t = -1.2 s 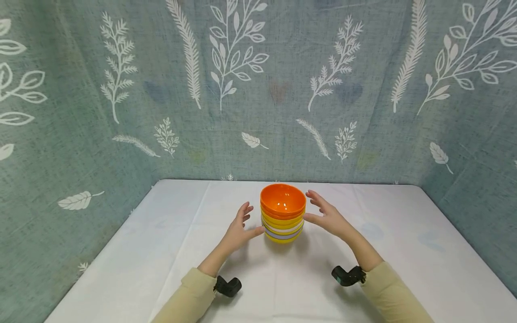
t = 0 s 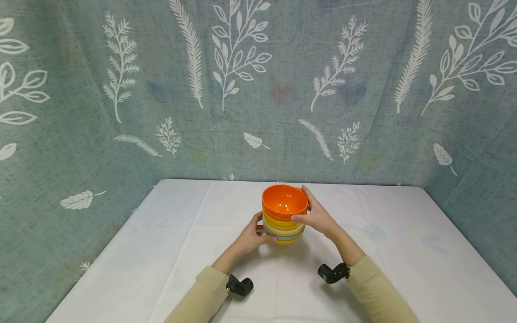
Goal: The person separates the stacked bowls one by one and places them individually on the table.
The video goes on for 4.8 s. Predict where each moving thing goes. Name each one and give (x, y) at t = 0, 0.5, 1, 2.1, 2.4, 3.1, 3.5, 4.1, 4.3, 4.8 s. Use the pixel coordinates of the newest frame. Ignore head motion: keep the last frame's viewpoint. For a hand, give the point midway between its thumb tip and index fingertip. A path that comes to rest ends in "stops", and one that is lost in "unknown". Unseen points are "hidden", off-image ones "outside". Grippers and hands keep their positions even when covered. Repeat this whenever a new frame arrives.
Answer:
orange plastic bowl: (284, 201) (285, 201) (285, 200) (285, 200) (286, 197) (309, 177) (333, 171) (368, 172) (377, 174) (389, 181)
right hand: (286, 199) (286, 197) (285, 197) (284, 197) (285, 195) (308, 176) (332, 170) (368, 172) (376, 174) (388, 181)

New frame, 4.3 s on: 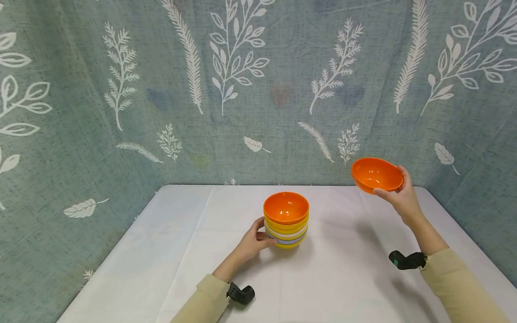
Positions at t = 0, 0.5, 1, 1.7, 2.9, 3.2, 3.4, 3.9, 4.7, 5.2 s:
orange plastic bowl: (377, 176) (390, 182) (392, 189) (388, 200) stops
right hand: (377, 176) (390, 182) (391, 187) (387, 198) (378, 174) (334, 178) (315, 187) (297, 198) (285, 204) (285, 203)

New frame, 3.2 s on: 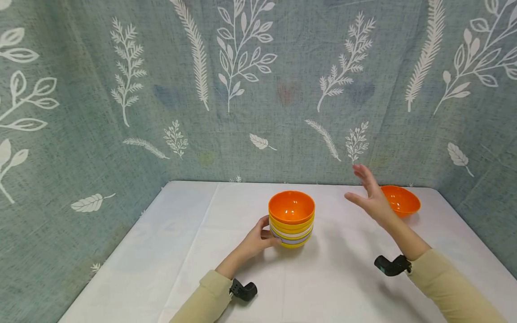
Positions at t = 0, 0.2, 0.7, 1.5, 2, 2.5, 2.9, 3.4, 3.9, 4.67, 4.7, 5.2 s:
orange plastic bowl: (292, 207) (292, 207) (292, 207) (292, 207) (291, 208) (291, 206) (292, 206) (293, 200) (299, 185) (318, 173) (318, 173) (328, 180)
right hand: (341, 178) (321, 186) (303, 197) (290, 203) (291, 202) (290, 203) (290, 203) (291, 195) (298, 181) (317, 170) (317, 170) (327, 177)

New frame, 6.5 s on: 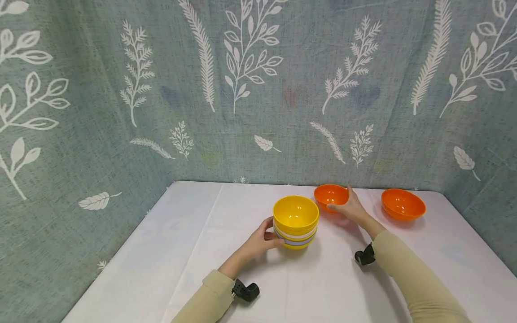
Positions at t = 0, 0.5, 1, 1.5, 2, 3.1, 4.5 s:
left hand: (271, 227) (271, 227) (270, 227) (271, 228) (269, 224) (276, 209) (278, 205)
right hand: (328, 194) (329, 197) (331, 194) (309, 213) (298, 222) stops

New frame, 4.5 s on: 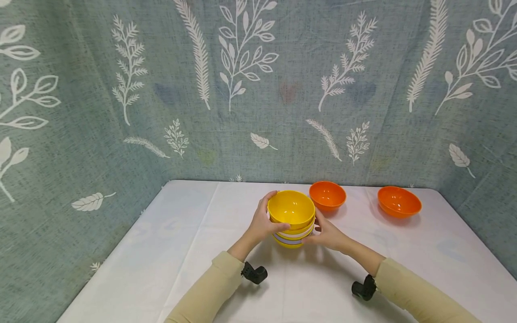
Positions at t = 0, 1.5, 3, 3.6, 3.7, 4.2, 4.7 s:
yellow plastic bowl: (291, 208) (256, 192) stops
yellow plastic bowl: (292, 231) (292, 231) (292, 231) (292, 231) (292, 231) (293, 214) (293, 213)
left hand: (274, 204) (241, 190) (235, 189) (262, 201) (265, 206) (274, 212) (276, 213)

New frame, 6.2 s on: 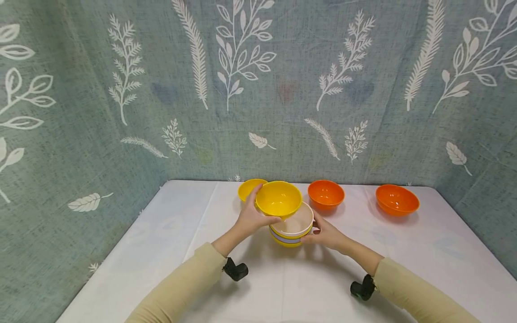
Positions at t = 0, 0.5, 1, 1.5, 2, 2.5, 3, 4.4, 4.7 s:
yellow plastic bowl: (279, 200) (258, 181) (224, 170) (206, 174) (198, 190) stops
left hand: (262, 199) (242, 182) (210, 170) (193, 174) (184, 189) (182, 197) (179, 197) (264, 212) (271, 213)

